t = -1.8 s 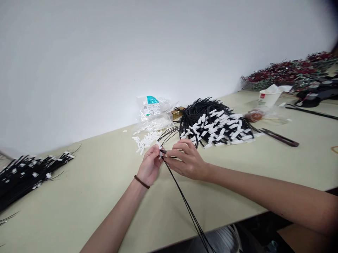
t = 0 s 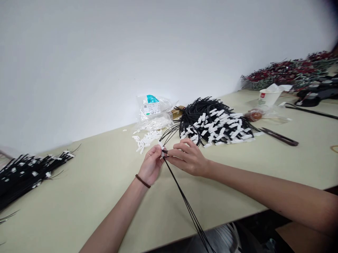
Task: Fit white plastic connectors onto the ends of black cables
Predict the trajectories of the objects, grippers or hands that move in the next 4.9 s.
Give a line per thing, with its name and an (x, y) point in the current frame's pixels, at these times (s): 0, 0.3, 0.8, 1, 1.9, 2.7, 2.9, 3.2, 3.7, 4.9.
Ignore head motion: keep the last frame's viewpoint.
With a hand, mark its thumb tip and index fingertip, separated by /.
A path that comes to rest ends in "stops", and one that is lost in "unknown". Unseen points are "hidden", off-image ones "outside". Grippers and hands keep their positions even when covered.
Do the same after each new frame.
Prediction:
black cable bundle with white connectors: (166, 151) (166, 151) (165, 150) (164, 150) (169, 153) (169, 153) (169, 154) (171, 158) (172, 158) (169, 151)
left hand: (163, 146)/(163, 151) (163, 146)/(162, 151) (162, 145)/(161, 150) (161, 145)/(159, 149) (162, 147)/(162, 151) (162, 146)/(162, 151) (164, 147)/(163, 152) (168, 151)/(168, 155) (169, 150)/(169, 154) (160, 144)/(160, 149)
right hand: (170, 156)/(170, 160) (169, 157)/(170, 160) (169, 158)/(167, 160) (171, 151)/(168, 153) (177, 143)/(176, 145) (178, 145)/(176, 148) (176, 148)/(176, 152) (174, 152)/(175, 156) (174, 153)/(175, 157) (202, 107)/(198, 105)

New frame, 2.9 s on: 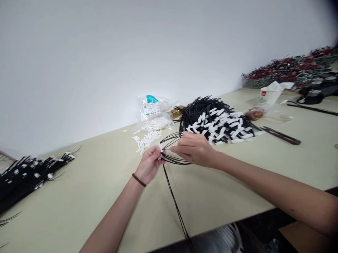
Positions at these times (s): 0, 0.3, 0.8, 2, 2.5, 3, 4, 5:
right hand: (175, 149)/(175, 153) (173, 153)/(175, 157) (173, 153)/(174, 157) (201, 107)/(197, 105) (174, 147)/(175, 149) (175, 148)/(178, 153) stops

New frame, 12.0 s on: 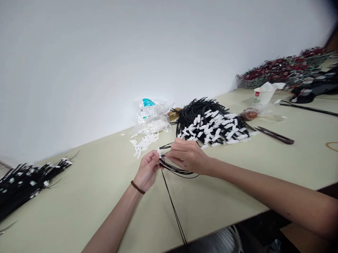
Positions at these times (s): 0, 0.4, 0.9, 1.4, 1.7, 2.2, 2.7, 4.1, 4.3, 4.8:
black cable bundle with white connectors: (165, 160) (166, 159) (166, 158) (167, 159) (164, 156) (165, 158) (165, 158) (160, 155) stops
left hand: (161, 153)/(162, 158) (161, 153)/(162, 158) (161, 152)/(162, 158) (163, 153)/(163, 158) (158, 150)/(159, 156) (161, 152)/(161, 157) (161, 152)/(162, 158) (155, 148)/(156, 152) stops
right hand: (168, 156)/(172, 160) (167, 156)/(172, 160) (169, 154)/(174, 158) (171, 152)/(174, 158) (169, 152)/(173, 157) (168, 154)/(171, 157) (169, 154)/(173, 159) (168, 158)/(164, 159) (165, 166)/(162, 167) (165, 164)/(161, 168)

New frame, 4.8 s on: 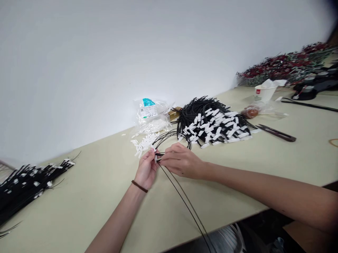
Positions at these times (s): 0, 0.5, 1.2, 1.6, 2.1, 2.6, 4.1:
black cable bundle with white connectors: (161, 154) (168, 152) (166, 156) (166, 158) (167, 159) (161, 150) (166, 158)
left hand: (156, 147)/(158, 151) (157, 148)/(157, 152) (159, 150)/(160, 156) (160, 150)/(160, 158) (162, 151)/(162, 158) (154, 147)/(155, 152) (162, 150)/(162, 156)
right hand: (166, 163)/(163, 167) (194, 109)/(191, 111) (170, 150)/(175, 155) (171, 151)/(173, 156) (170, 152)/(176, 157) (167, 164)/(160, 165) (170, 151)/(172, 156)

